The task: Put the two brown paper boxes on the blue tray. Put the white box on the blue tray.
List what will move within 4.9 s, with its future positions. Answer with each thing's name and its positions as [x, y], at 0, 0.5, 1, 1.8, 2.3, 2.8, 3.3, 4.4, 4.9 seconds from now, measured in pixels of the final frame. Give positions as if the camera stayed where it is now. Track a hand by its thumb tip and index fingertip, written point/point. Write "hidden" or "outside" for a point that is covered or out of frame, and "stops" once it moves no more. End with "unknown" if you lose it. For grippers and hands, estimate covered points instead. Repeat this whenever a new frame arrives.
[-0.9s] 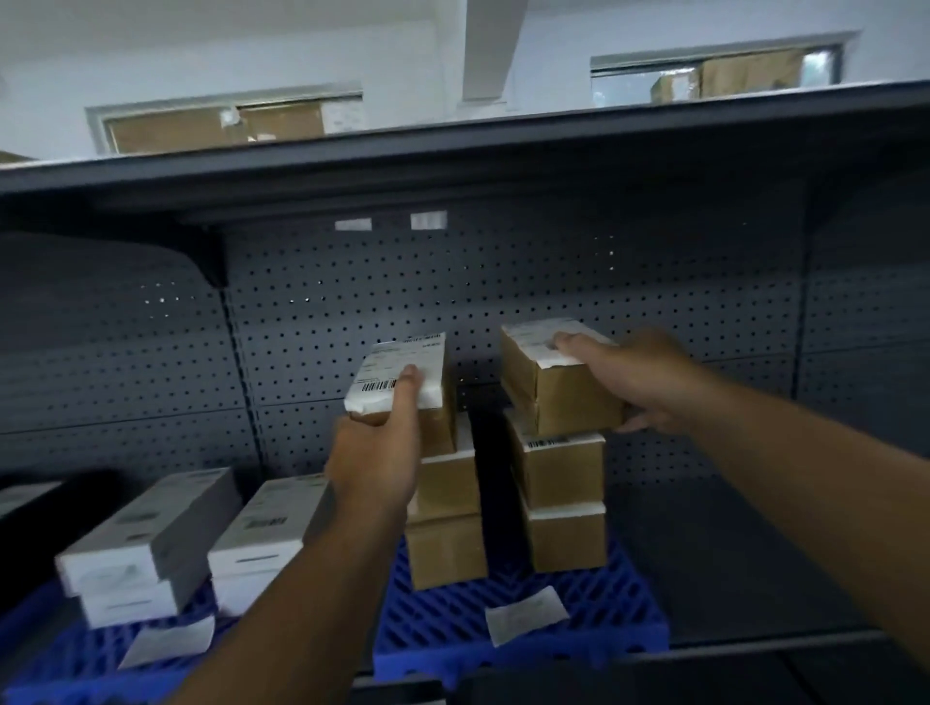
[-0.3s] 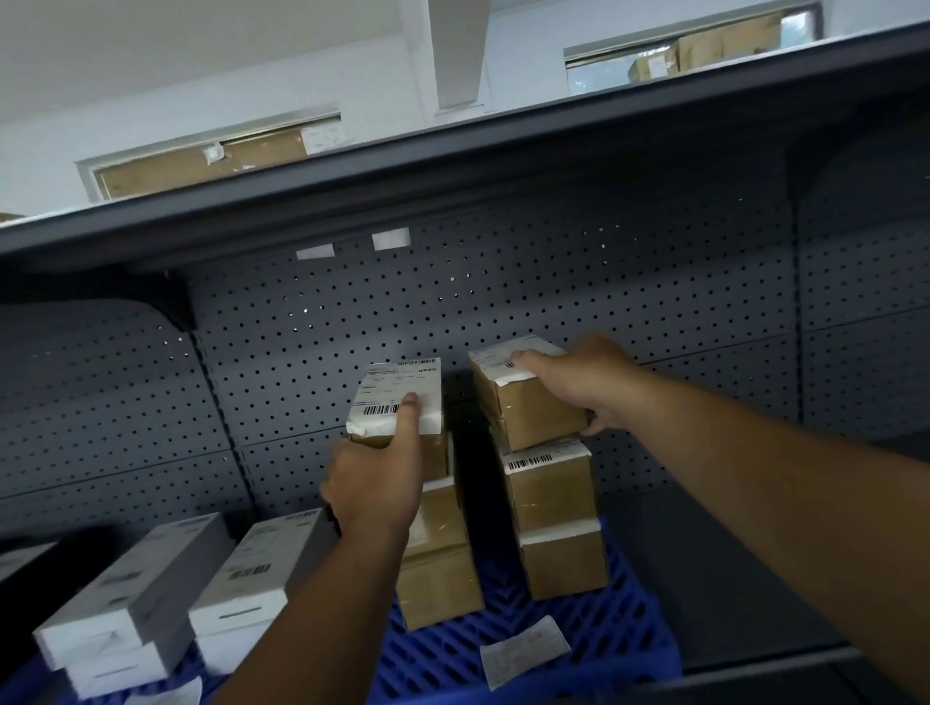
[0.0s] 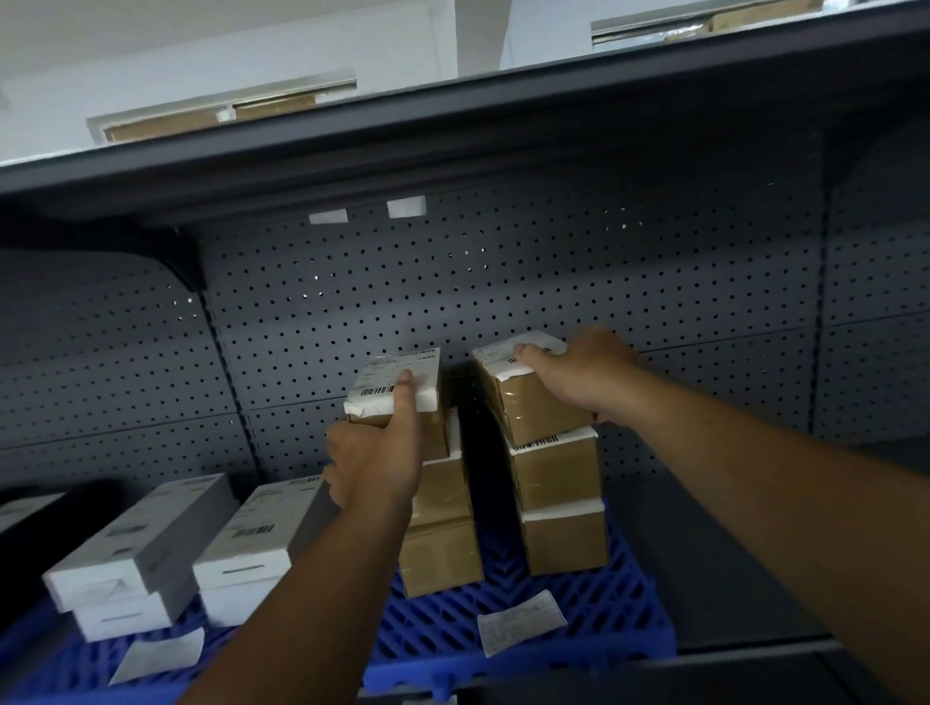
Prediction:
brown cardboard box with white label: [397, 397] [404, 397] [404, 404] [418, 406] stops
left hand: [404, 369]/[373, 421] [460, 413]/[363, 416] [468, 421]/[364, 417] [330, 459]/[287, 431] outside outside outside outside outside
right hand: [513, 345]/[556, 369] [526, 342]/[569, 381] [541, 339]/[571, 385] [387, 392]/[415, 356] outside/[213, 698] outside outside outside outside

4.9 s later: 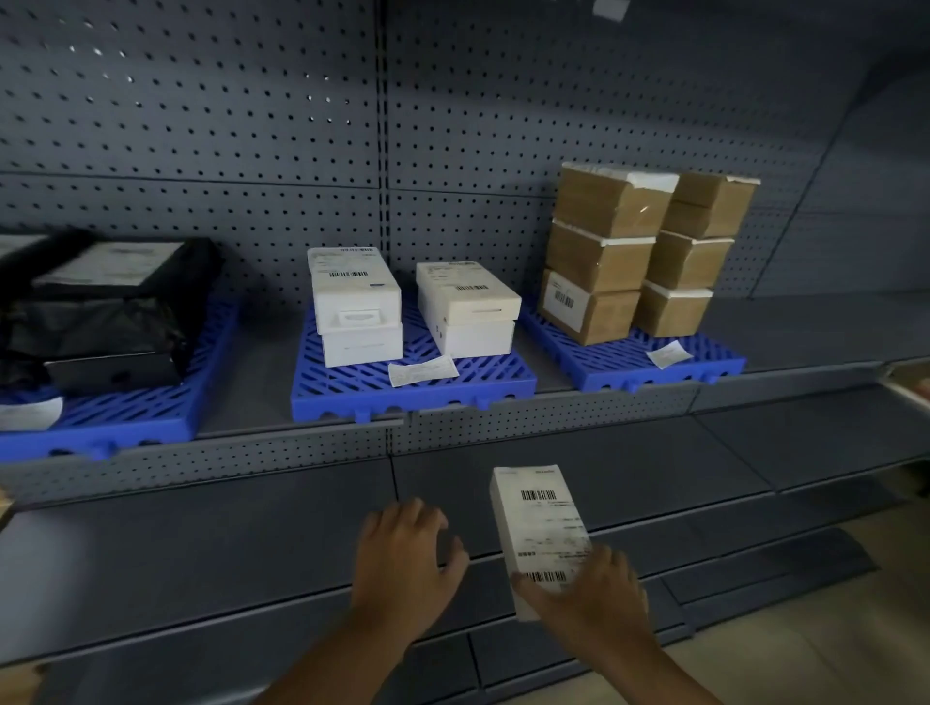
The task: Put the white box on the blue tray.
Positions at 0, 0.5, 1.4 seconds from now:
white box with barcode label: [539, 535] [561, 484] [469, 252]
left hand: [460, 542]/[446, 537] [489, 506]/[472, 494] [375, 283]/[363, 264]
right hand: [511, 571]/[585, 544] [544, 540]/[605, 508] [437, 250]/[486, 259]

